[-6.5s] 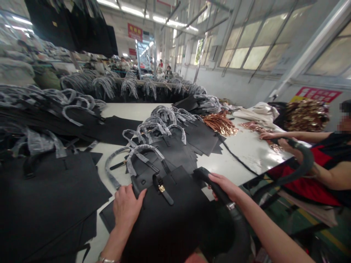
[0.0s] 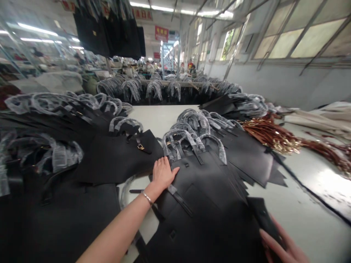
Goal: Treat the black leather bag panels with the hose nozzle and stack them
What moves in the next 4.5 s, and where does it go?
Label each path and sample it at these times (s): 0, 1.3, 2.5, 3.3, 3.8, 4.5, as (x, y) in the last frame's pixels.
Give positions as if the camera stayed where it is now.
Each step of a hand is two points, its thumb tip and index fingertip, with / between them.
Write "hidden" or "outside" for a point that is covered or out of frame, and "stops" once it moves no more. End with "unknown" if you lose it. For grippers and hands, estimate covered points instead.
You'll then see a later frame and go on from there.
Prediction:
black hose nozzle: (265, 225) outside outside (283, 243) (273, 221) outside
black leather bag panel with handle: (178, 240) outside outside outside outside outside
left hand: (178, 168)/(169, 159) outside/(239, 249) outside outside outside outside
right hand: (262, 229)/(265, 213) (267, 240)/(253, 226) outside (263, 233)/(265, 232) (264, 214)/(259, 209) outside

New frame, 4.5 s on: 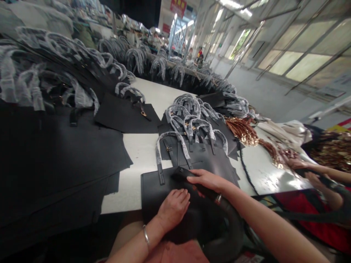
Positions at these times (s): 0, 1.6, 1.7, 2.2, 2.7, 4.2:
black hose nozzle: (193, 182) (184, 157) (191, 162) (200, 179) (198, 192) (190, 185)
black leather bag panel with handle: (181, 205) (178, 200) (178, 200) (173, 202) (172, 239) (175, 214)
left hand: (189, 203)/(192, 196) (179, 181)/(183, 178) (170, 163)/(177, 158) (165, 155)/(169, 156) (171, 192)/(169, 194) (164, 164)/(162, 175)
right hand: (188, 180)/(187, 181) (175, 153)/(175, 147) (185, 158)/(184, 154) (198, 180)/(197, 169) (201, 202)/(195, 181) (191, 190)/(185, 174)

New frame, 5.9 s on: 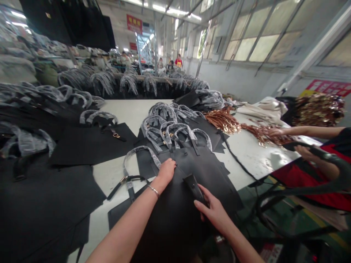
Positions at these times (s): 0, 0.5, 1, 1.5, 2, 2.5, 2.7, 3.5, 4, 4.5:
black hose nozzle: (197, 194) (197, 192) (197, 192) (196, 191) (197, 191) (198, 191) (197, 192) (188, 172) (197, 168) (237, 171)
black leather bag panel with handle: (167, 223) (167, 218) (167, 218) (166, 217) (166, 217) (166, 217) (166, 217) (168, 208) (170, 189) (161, 200)
left hand: (175, 166)/(175, 168) (175, 165)/(177, 166) (175, 165)/(176, 168) (171, 162)/(174, 163) (176, 166)/(178, 167) (173, 162)/(176, 162) (174, 163)/(174, 163) (173, 169)/(178, 169) (164, 158)/(170, 156) (121, 126)/(122, 123)
right hand: (195, 200)/(197, 185) (195, 200)/(198, 185) (196, 201)/(199, 185) (195, 201)/(199, 185) (195, 201)/(197, 187) (196, 201)/(197, 187) (195, 201)/(198, 187) (185, 173)/(183, 165) (194, 170)/(195, 161) (232, 172)/(231, 161)

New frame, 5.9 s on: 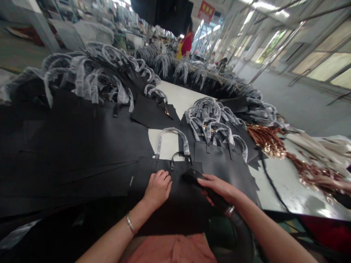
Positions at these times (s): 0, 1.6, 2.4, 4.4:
black hose nozzle: (202, 184) (186, 167) (179, 177) (229, 169)
black leather bag panel with handle: (170, 197) (172, 196) (172, 197) (176, 162)
left hand: (170, 183)/(172, 180) (173, 191)/(169, 194) (173, 197)/(170, 198) (165, 121)/(162, 116)
right hand: (197, 179)/(196, 182) (182, 162)/(183, 165) (173, 175)/(171, 176) (229, 166)/(225, 158)

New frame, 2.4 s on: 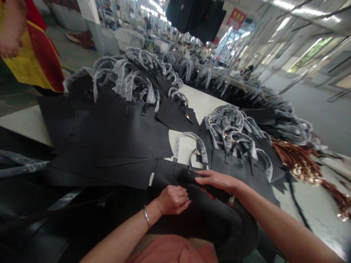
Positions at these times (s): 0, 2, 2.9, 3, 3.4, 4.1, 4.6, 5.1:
black hose nozzle: (200, 182) (257, 185) (243, 194) (243, 193) (245, 195) (257, 186) (248, 182) (225, 171)
black leather bag panel with handle: (188, 201) (192, 166) (188, 171) (186, 170) (188, 150) (185, 126) stops
left hand: (190, 201)/(186, 201) (188, 124)/(186, 118) (190, 144)/(183, 133) (187, 144)/(180, 135) (195, 123)/(193, 121) (231, 182)/(232, 173) (226, 189)/(227, 180) (223, 200)/(224, 189)
right hand: (195, 179)/(192, 180) (257, 182)/(251, 173) (247, 197)/(244, 189) (246, 198)/(244, 190) (248, 201)/(246, 195) (259, 181)/(254, 177) (247, 175)/(240, 171) (222, 167)/(216, 167)

